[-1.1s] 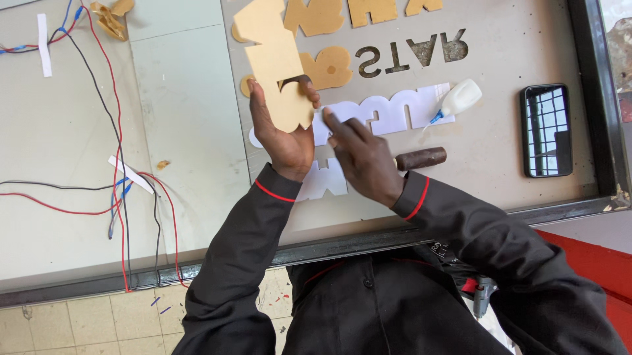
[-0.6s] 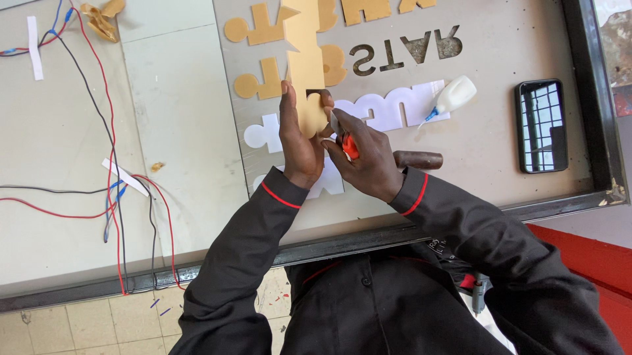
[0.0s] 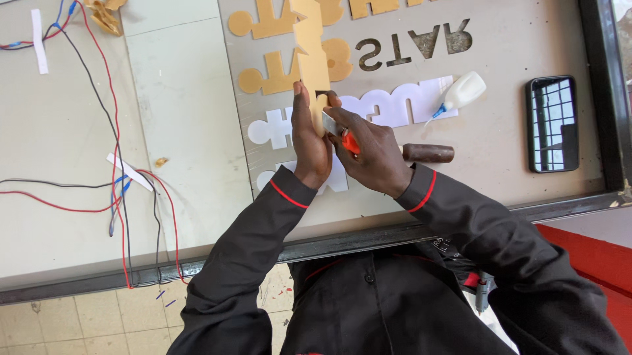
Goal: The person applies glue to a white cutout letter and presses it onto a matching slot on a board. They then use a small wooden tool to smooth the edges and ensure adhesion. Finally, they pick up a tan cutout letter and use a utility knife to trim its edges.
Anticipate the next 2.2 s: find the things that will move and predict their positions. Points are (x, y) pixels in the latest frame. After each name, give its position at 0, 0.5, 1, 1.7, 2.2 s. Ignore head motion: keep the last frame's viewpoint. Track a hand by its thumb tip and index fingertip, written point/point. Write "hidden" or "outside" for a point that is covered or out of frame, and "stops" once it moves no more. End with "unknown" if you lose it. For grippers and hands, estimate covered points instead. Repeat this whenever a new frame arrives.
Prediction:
tan cutout letter piece: (311, 57) (331, 55) (325, 49) (294, 22) (309, 28)
orange utility knife: (348, 140) (350, 137) (360, 132) (475, 81) outside
left hand: (296, 91)/(324, 84) (307, 86)/(335, 83) (296, 82)/(330, 74) (271, 52)/(308, 87) (282, 55)/(319, 51)
right hand: (336, 136)/(328, 108) (344, 139)/(337, 109) (347, 128)/(345, 103) (454, 57)/(456, 46) outside

